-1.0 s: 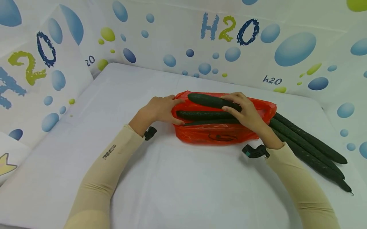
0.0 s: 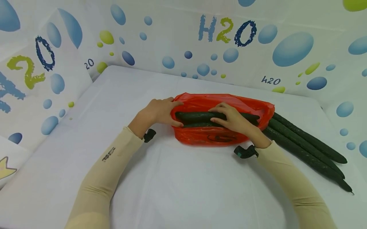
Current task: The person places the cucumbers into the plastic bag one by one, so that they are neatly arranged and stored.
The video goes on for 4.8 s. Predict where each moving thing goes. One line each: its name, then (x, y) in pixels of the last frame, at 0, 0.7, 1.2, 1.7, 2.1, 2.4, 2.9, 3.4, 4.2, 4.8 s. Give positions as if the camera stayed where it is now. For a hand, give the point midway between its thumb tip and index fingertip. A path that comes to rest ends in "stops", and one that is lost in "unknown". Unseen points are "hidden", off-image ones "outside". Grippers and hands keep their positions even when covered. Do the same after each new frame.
slender dark green cucumber: (311, 140) (311, 140) (311, 140) (311, 140) (311, 140) (311, 140) (311, 140) (311, 140) (310, 135) (301, 125)
right hand: (206, 117) (210, 118) (215, 119) (230, 119) (250, 118) (263, 116) (280, 112) (289, 119) (291, 125) (296, 122)

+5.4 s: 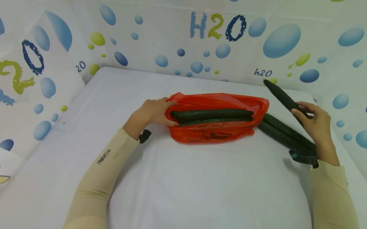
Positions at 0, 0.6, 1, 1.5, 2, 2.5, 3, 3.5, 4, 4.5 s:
slender dark green cucumber: (295, 109) (292, 103) (285, 98) (268, 87) (252, 81) (229, 76) (213, 90) (209, 101) (209, 104) (211, 107)
right hand: (290, 106) (287, 100) (279, 95) (268, 87) (254, 82) (230, 78) (213, 92) (208, 102) (206, 104) (204, 106)

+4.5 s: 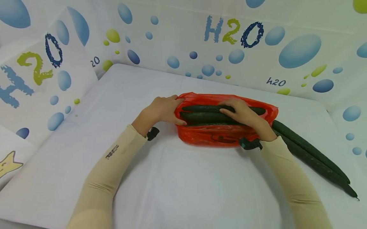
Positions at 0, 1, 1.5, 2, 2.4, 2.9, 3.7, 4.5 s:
round-tipped dark green cucumber: (312, 150) (312, 150) (312, 150) (312, 150) (312, 150) (312, 150) (312, 150) (318, 144)
right hand: (215, 108) (215, 111) (218, 114) (229, 111) (241, 111) (261, 113) (280, 127) (288, 134)

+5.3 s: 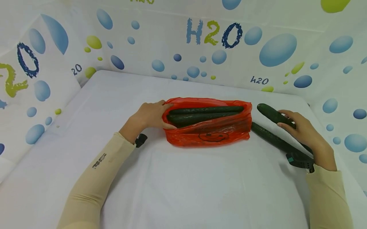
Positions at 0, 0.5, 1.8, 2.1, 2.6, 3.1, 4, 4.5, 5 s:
round-tipped dark green cucumber: (289, 126) (284, 111) (252, 81) (240, 82) (219, 96) (209, 107) (207, 110) stops
right hand: (275, 118) (275, 106) (248, 77) (235, 78) (210, 96) (194, 107) (191, 108) (195, 111) (207, 115)

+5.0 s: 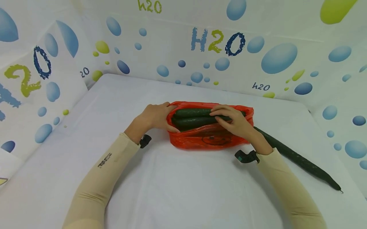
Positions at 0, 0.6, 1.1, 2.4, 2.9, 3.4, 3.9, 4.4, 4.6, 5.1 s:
long dark green cucumber: (295, 156) (295, 156) (295, 156) (295, 155) (298, 149) (294, 136) (277, 126) (263, 118) (255, 116) (238, 106)
right hand: (210, 118) (224, 123) (241, 129) (280, 149) (285, 146) (286, 134) (271, 126) (257, 118) (249, 115) (236, 105)

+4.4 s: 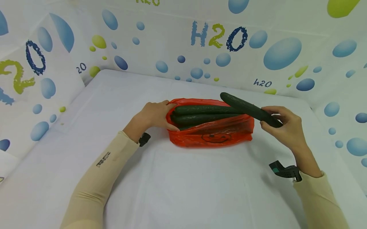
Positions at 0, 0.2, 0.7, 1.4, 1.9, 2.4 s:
long dark green cucumber: (268, 118) (260, 115) (245, 105) (230, 90) (218, 89) (217, 100)
right hand: (258, 116) (251, 113) (237, 103) (225, 88) (213, 88) (208, 100)

